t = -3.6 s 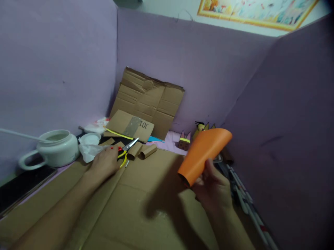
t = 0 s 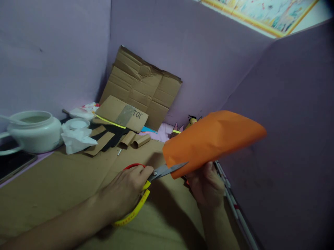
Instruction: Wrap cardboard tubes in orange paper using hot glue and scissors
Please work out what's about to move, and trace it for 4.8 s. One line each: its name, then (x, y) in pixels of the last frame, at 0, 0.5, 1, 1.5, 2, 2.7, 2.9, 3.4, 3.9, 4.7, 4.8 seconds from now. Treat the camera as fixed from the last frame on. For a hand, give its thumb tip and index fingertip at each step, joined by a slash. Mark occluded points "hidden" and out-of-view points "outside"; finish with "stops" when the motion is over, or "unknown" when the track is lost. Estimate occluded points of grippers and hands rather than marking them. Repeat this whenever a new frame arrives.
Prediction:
orange paper rolled around a cardboard tube: (212, 140) (211, 142) (208, 147) (205, 148) (207, 147) (199, 149) (198, 150) (199, 150) (193, 150) (191, 152) (190, 152)
left hand: (139, 185)/(149, 181) (140, 185)/(151, 181) (139, 186)/(152, 181) (138, 187)/(150, 182) (137, 185)/(149, 181) (135, 182)/(149, 175) (136, 182)/(149, 174) (138, 180)/(153, 169) (135, 179)/(146, 178) (136, 178)/(144, 178) (138, 178)/(146, 178)
right hand: (209, 160)/(206, 149) (209, 160)/(205, 149) (202, 160)/(201, 150) (201, 160)/(197, 151) (197, 162)/(196, 152) (185, 165)/(185, 156) (186, 165)/(184, 155) (184, 166)/(182, 157) (178, 169)/(177, 161) (179, 168)/(178, 158) (180, 168)/(178, 158)

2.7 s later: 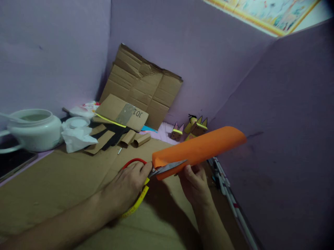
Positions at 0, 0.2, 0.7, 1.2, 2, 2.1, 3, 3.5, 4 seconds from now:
orange paper rolled around a cardboard tube: (199, 149) (198, 149) (200, 149) (194, 150) (191, 151) (191, 151) (187, 152) stops
left hand: (135, 180)/(149, 174) (136, 180)/(149, 173) (138, 179)/(154, 168) (136, 178)/(147, 177) (136, 177)/(144, 177) (138, 176)/(146, 177) (137, 176)/(150, 170) stops
right hand: (186, 164)/(185, 155) (186, 164)/(184, 154) (185, 165)/(182, 156) (178, 168)/(178, 160) (179, 167)/(178, 157) (180, 167)/(178, 157) (174, 169)/(172, 162) (175, 168)/(172, 161) (171, 171)/(170, 164)

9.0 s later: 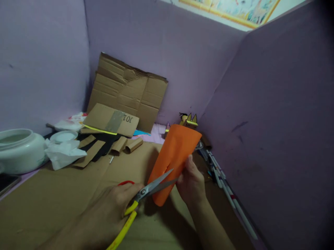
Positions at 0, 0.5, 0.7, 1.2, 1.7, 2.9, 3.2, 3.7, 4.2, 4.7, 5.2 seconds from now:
orange paper rolled around a cardboard tube: (174, 160) (181, 151) (181, 151) (187, 150) (178, 155) (171, 155) (170, 155) (169, 155) stops
scissors with red and yellow handles: hidden (137, 193) (134, 189) (134, 190) (135, 186) (140, 180) (139, 181) (138, 181) (137, 182) stops
right hand: (189, 155)/(180, 151) (190, 153)/(186, 144) (191, 153)/(187, 143) (194, 155)/(192, 145) (189, 156)/(185, 147) (177, 161)/(174, 156) (177, 161)/(175, 153) (177, 160)/(174, 153) (176, 161)/(173, 151) (175, 162)/(171, 156) (175, 161)/(171, 157)

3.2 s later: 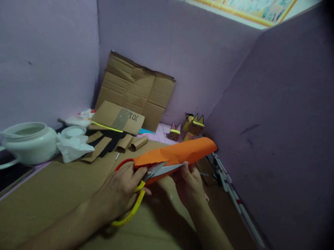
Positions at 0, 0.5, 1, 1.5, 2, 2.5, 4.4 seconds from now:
orange paper rolled around a cardboard tube: (176, 154) (176, 155) (175, 155) (175, 156) (174, 156) (175, 157) (165, 160)
left hand: (146, 187)/(146, 172) (146, 189)/(146, 174) (145, 189)/(150, 173) (144, 189)/(148, 173) (143, 191)/(148, 174) (147, 198)/(154, 178) unknown
right hand: (184, 160)/(181, 153) (184, 160)/(180, 152) (183, 161)/(179, 151) (182, 161)/(177, 156) (182, 161)/(178, 156) (185, 160)/(178, 156) (180, 161)/(171, 162)

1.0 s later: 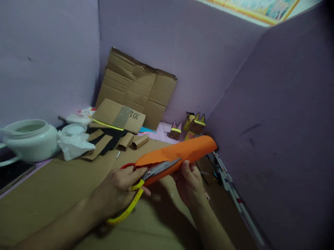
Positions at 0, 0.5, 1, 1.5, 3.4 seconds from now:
orange paper rolled around a cardboard tube: (177, 153) (177, 155) (177, 155) (178, 156) (167, 159)
left hand: (147, 188)/(152, 171) (146, 188)/(149, 171) (145, 189)/(150, 173) (149, 197)/(156, 177) unknown
right hand: (186, 160)/(181, 150) (185, 160)/(180, 154) (184, 160)/(180, 155) (188, 159)/(181, 155) (182, 160)/(173, 161)

